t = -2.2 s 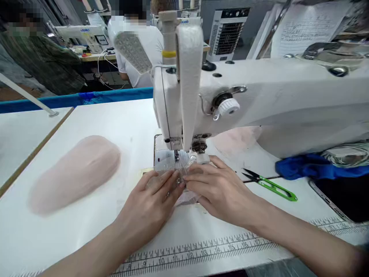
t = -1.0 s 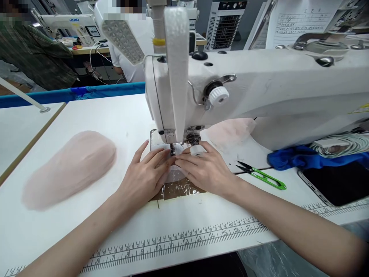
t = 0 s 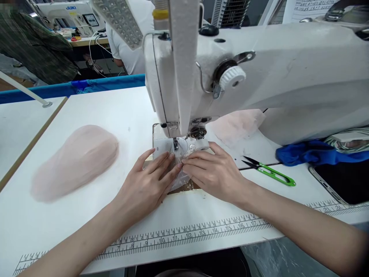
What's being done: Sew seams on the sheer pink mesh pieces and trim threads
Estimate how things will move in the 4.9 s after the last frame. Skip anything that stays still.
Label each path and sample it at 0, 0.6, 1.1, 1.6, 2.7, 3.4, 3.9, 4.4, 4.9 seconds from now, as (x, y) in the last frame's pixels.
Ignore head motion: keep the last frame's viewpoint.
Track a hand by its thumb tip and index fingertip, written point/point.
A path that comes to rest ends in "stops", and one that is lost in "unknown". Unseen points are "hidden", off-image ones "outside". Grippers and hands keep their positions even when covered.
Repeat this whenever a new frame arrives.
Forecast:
sheer pink mesh piece: (179, 172) (178, 159) (177, 158) (176, 154) (173, 150) (179, 168) stops
left hand: (173, 179)/(183, 165) (170, 164)/(181, 151) (168, 168)/(181, 160) (167, 163)/(179, 156) (180, 175)/(172, 164) (172, 163)/(179, 154) (181, 172)/(181, 154) (182, 171)/(182, 154) (183, 181)/(180, 154)
right hand: (188, 164)/(185, 170) (187, 153)/(182, 158) (188, 158)/(181, 161) (188, 154)/(181, 157) (192, 153)/(180, 155) (193, 159)/(183, 157) (186, 156)/(183, 153) stops

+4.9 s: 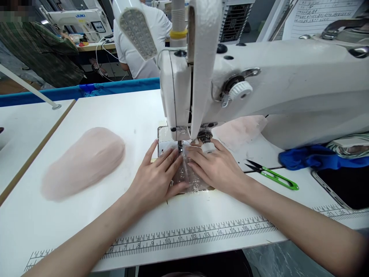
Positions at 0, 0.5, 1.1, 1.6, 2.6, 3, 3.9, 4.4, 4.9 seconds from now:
sheer pink mesh piece: (186, 169) (185, 167) (184, 169) (185, 165) (184, 158) (182, 157) (180, 151) stops
left hand: (188, 183)/(185, 157) (180, 173)/(185, 163) (180, 176)/(185, 165) (179, 170)/(184, 159) (177, 170)/(184, 159) (180, 179)/(184, 167) (181, 172)/(184, 156) (182, 168)/(182, 153) (182, 165)/(181, 150)
right hand: (191, 160)/(187, 157) (195, 168)/(187, 171) (196, 171)/(190, 176) (194, 165)/(190, 169) (194, 164)/(186, 165) (194, 172)/(186, 169) (197, 160)/(186, 157) (196, 157)/(186, 154) (196, 155)/(189, 153)

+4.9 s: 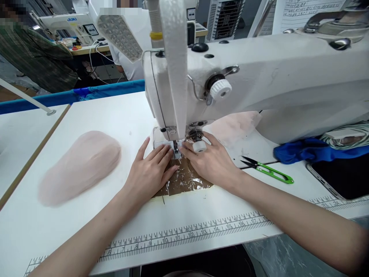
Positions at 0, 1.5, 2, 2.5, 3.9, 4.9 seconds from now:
sheer pink mesh piece: (174, 148) (156, 180) (166, 190) (171, 186) (175, 185) (172, 185)
left hand: (178, 165)/(176, 150) (159, 160)/(160, 149) (162, 166)/(153, 172) (170, 170)/(167, 172) (178, 176)/(173, 175) (173, 174)/(175, 175)

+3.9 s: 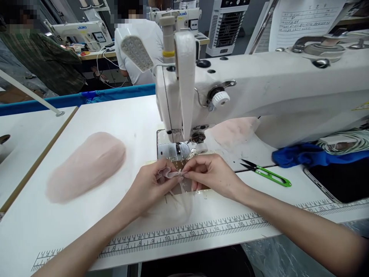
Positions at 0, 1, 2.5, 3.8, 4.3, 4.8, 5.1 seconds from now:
sheer pink mesh piece: (178, 185) (175, 185) (176, 188) (177, 193) (181, 177) stops
left hand: (181, 176)/(176, 175) (176, 174)/(178, 175) (176, 174)/(177, 178) (183, 184)/(186, 188) (177, 175)/(179, 163) (180, 173)/(186, 165) (179, 169)/(183, 160)
right hand: (182, 174)/(183, 176) (185, 172)/(183, 174) (184, 176)/(180, 174) (192, 188)/(189, 194) (184, 164)/(184, 168) (193, 163)/(182, 161) (193, 164)/(185, 159)

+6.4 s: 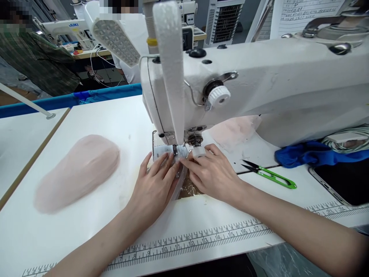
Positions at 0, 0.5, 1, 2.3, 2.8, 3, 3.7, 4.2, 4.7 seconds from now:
sheer pink mesh piece: (176, 185) (176, 185) (177, 176) (179, 175) (179, 170) (179, 165) (178, 164) (175, 161) (174, 157)
left hand: (176, 175)/(180, 162) (177, 174)/(181, 161) (159, 183)/(169, 191) (175, 186)/(184, 177) (175, 181)/(185, 172) (174, 176)/(183, 167) (170, 176)/(181, 166) (169, 173)/(181, 164) (168, 169)/(181, 160)
right hand: (192, 165)/(182, 160) (191, 164)/(182, 158) (189, 170)/(185, 175) (191, 172)/(188, 179) (191, 169)/(188, 176) (191, 165)/(186, 172) (188, 165)/(182, 169) (189, 163)/(181, 167) (189, 160)/(182, 164)

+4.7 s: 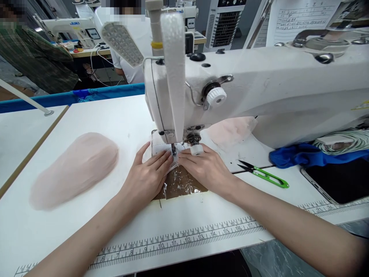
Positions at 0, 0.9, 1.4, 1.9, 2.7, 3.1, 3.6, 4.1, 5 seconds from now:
sheer pink mesh piece: (172, 155) (170, 161) (170, 174) (174, 167) (177, 166) (177, 164) (176, 166) (177, 163) (176, 159)
left hand: (166, 167)/(179, 158) (178, 179)/(172, 151) (159, 162)/(172, 157) (157, 164)/(174, 157) (160, 171)/(177, 160) (160, 171)/(177, 160) (161, 170)/(178, 157) (168, 170)/(178, 161) (169, 170)/(176, 160)
right hand: (187, 158)/(180, 162) (189, 157)/(181, 159) (180, 172)/(174, 164) (174, 179)/(178, 172) (182, 167)/(180, 154) (181, 167)/(181, 154) (180, 177)/(178, 167) (185, 164)/(179, 168) (185, 164)/(180, 168)

